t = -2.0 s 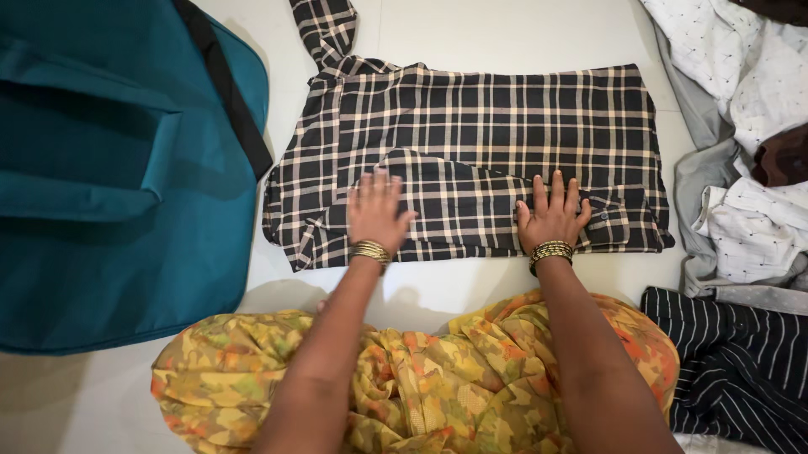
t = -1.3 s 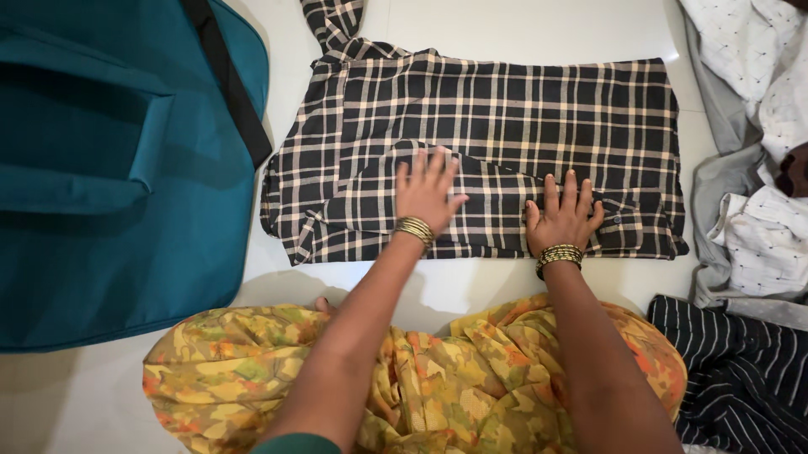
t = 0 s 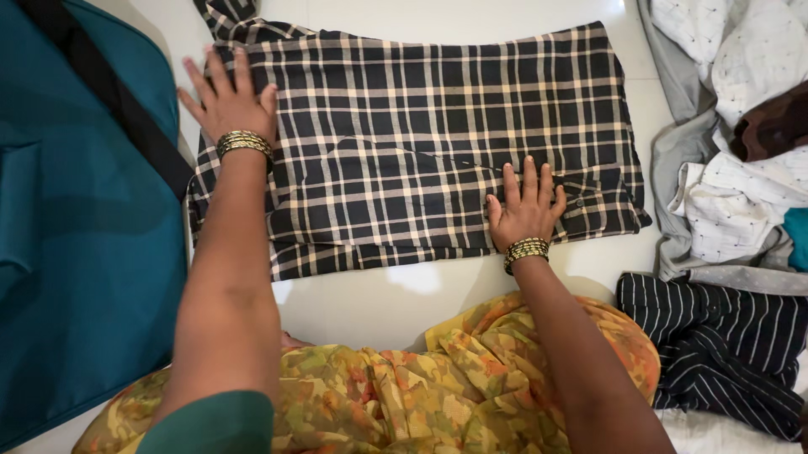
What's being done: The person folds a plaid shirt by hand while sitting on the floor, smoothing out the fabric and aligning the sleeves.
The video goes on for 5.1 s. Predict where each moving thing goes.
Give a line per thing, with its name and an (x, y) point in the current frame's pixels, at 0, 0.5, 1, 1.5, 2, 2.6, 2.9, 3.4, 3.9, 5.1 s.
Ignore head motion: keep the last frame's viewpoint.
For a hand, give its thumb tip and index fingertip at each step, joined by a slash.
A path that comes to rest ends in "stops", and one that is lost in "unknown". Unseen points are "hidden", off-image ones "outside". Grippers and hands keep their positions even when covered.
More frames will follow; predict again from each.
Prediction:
left hand: (284, 89)/(254, 52) (397, 167)/(382, 125) (465, 229)/(457, 189) (436, 254)/(437, 215) (438, 251)/(439, 215) (440, 248)/(438, 213) (425, 232)/(411, 191) (517, 249)/(524, 210) (438, 193)/(418, 154) (298, 207)/(254, 187)
right hand: (493, 196)/(509, 166) (493, 196)/(509, 164) (496, 189)/(514, 156) (454, 198)/(464, 162) (571, 85)/(598, 49) (438, 210)/(456, 173) (515, 194)/(543, 165) (540, 187)/(570, 164) stops

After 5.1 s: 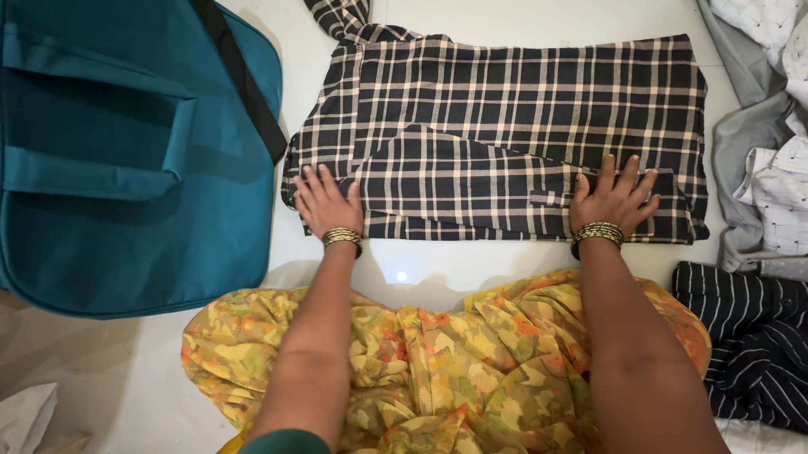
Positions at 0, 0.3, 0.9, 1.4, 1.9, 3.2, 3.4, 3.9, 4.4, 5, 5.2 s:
left hand: (355, 184)/(323, 166) (318, 189)/(320, 172) (337, 197)/(332, 191) (319, 205)/(316, 198) (455, 228)/(447, 189) (382, 174)/(354, 151) (376, 180)/(350, 154) (401, 164)/(379, 139) (333, 22)/(292, 23) (299, 19)/outside (253, 80)/(265, 56)
right hand: (582, 177)/(611, 158) (586, 177)/(615, 158) (590, 177)/(618, 159) (591, 175)/(619, 156) (589, 175)/(617, 157) (557, 172)/(586, 151) (576, 176)/(607, 157) (522, 170)/(541, 145) stops

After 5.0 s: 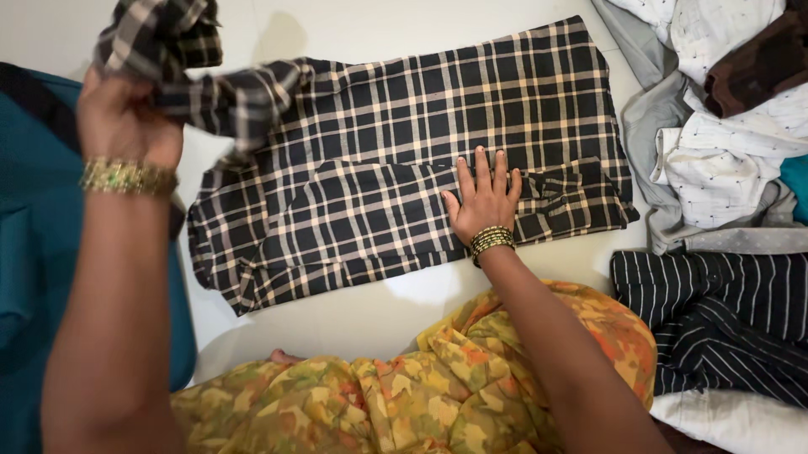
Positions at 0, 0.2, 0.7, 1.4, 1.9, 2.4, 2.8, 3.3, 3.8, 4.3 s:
black and cream plaid shirt: (410, 166) (413, 185) (409, 202) (406, 204) (419, 196) (425, 193) (420, 191) (411, 187) (415, 177) (407, 179)
left hand: (140, 87)/(128, 53) (72, 208)/(78, 175) (107, 285)/(112, 270) (8, 307)/(31, 298) (201, 272)/(180, 258) (233, 184)/(233, 194) (228, 168)/(206, 147) (224, 167)/(210, 130) (202, 170)/(178, 122) (293, 176)/(259, 142)
right hand: (448, 193)/(462, 159) (447, 193)/(461, 160) (452, 189)/(471, 168) (582, 108)/(590, 95) (581, 147)/(600, 128) (598, 136)/(603, 129) (589, 139)/(602, 122) (586, 137)/(595, 124) (592, 134)/(603, 123) (616, 113)/(622, 89)

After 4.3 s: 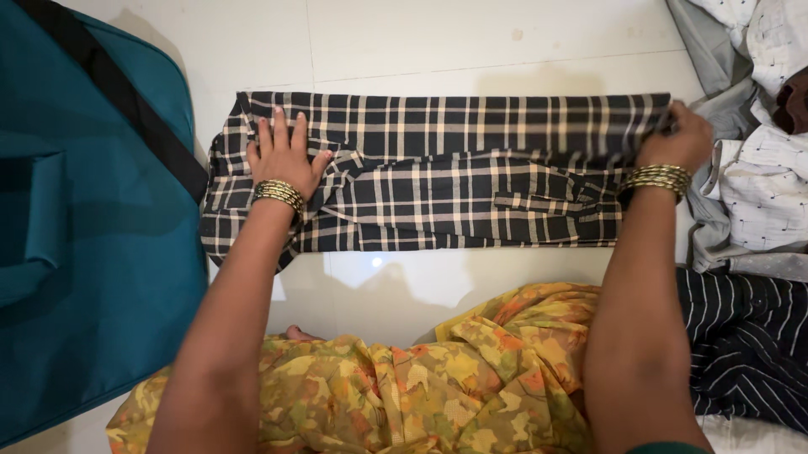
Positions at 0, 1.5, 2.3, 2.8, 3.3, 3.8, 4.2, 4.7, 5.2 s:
left hand: (330, 150)/(300, 112) (427, 143)/(404, 105) (330, 137)/(294, 109) (378, 147)/(348, 112) (418, 175)/(389, 139) (426, 146)/(404, 114) (365, 135)/(334, 104) (332, 137)/(294, 112) (418, 245)/(405, 205)
right hand: (661, 125)/(670, 102) (405, 150)/(403, 114) (532, 125)/(557, 90) (491, 142)/(525, 106) (454, 172)/(474, 134) (407, 159)/(407, 122) (443, 136)/(461, 97) (588, 122)/(629, 95) (440, 209)/(448, 169)

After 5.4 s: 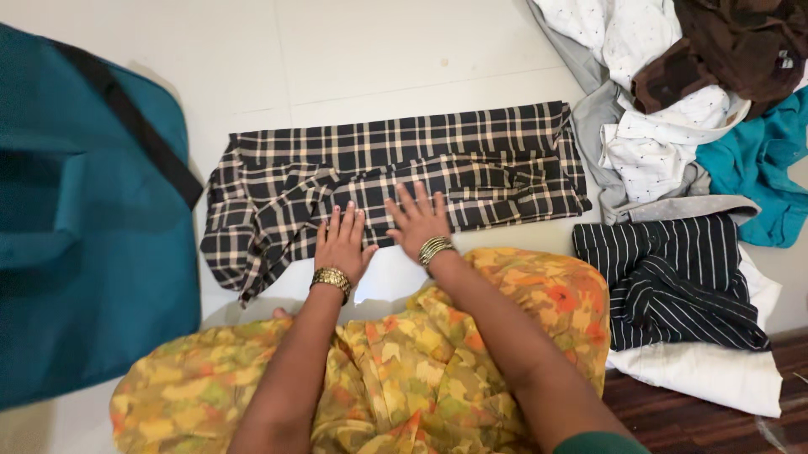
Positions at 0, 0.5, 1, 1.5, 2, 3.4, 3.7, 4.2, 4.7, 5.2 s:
left hand: (376, 246)/(359, 211) (359, 257)/(326, 227) (309, 247)/(293, 238) (242, 233)/(238, 230) (383, 299)/(378, 288) (358, 251)/(354, 232) (360, 251)/(352, 241) (357, 242)/(350, 236) (357, 256)/(355, 248) (352, 249)/(347, 241)
right hand: (387, 234)/(385, 202) (448, 223)/(459, 192) (448, 236)/(451, 211) (430, 230)/(434, 210) (388, 261)/(389, 227) (387, 237)/(382, 232) (383, 229)/(381, 221) (369, 248)/(369, 242) stops

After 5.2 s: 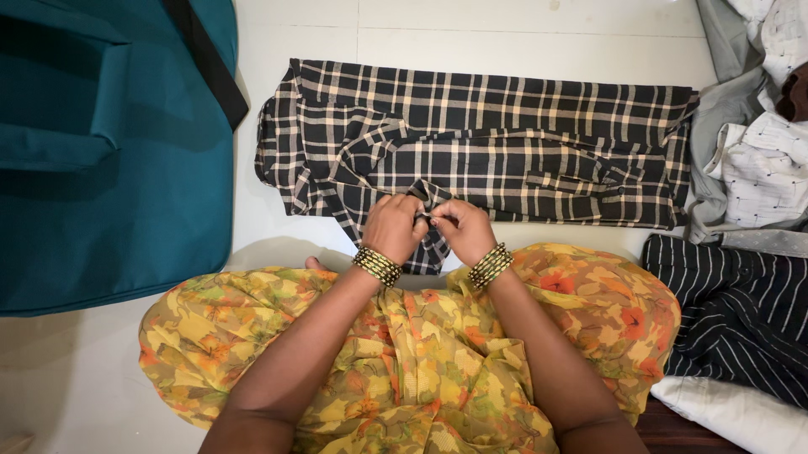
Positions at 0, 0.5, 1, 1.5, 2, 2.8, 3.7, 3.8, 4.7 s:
black and cream plaid shirt: (475, 149) (477, 149) (478, 148) (480, 146) (485, 145) (496, 265) (498, 341) (492, 325) (492, 221)
left hand: (420, 219)/(417, 209) (432, 218)/(426, 208) (428, 214)/(425, 204) (429, 211)/(435, 202) (405, 210)/(416, 202) (382, 404)/(397, 415) (342, 442)/(354, 444) (356, 431)/(365, 433) (466, 256)/(470, 249)
right hand: (437, 221)/(437, 215) (442, 216)/(440, 213) (441, 214)/(435, 210) (448, 220)/(440, 186) (460, 206)/(466, 180) (546, 358)/(533, 346) (517, 360)/(514, 325) (517, 344)/(515, 310) (509, 209)/(521, 197)

